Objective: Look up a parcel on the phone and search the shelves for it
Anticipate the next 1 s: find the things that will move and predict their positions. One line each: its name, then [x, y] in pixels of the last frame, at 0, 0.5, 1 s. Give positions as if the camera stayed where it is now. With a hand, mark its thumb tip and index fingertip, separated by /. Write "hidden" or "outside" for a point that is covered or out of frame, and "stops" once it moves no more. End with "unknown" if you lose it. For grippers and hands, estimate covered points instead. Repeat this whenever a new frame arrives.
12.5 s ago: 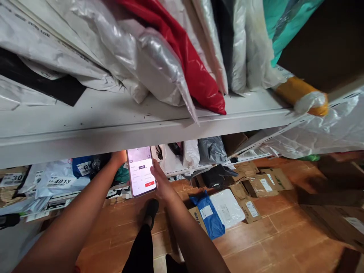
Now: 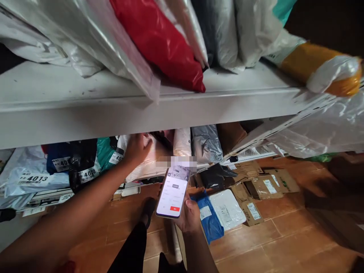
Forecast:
smartphone: [174, 190] [150, 171] hidden
right hand: [182, 198]/[177, 182] [149, 166]/[154, 162] unknown

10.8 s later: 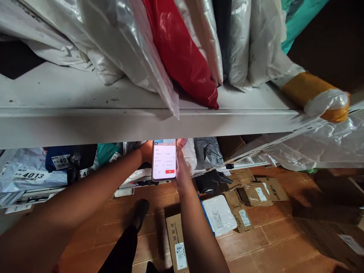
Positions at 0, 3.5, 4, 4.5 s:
smartphone: [164, 159] [170, 151] [169, 153] [172, 156]
right hand: [177, 150]/[171, 143] [175, 150]/[176, 143] [176, 150]/[175, 143] [172, 170]/[178, 147]

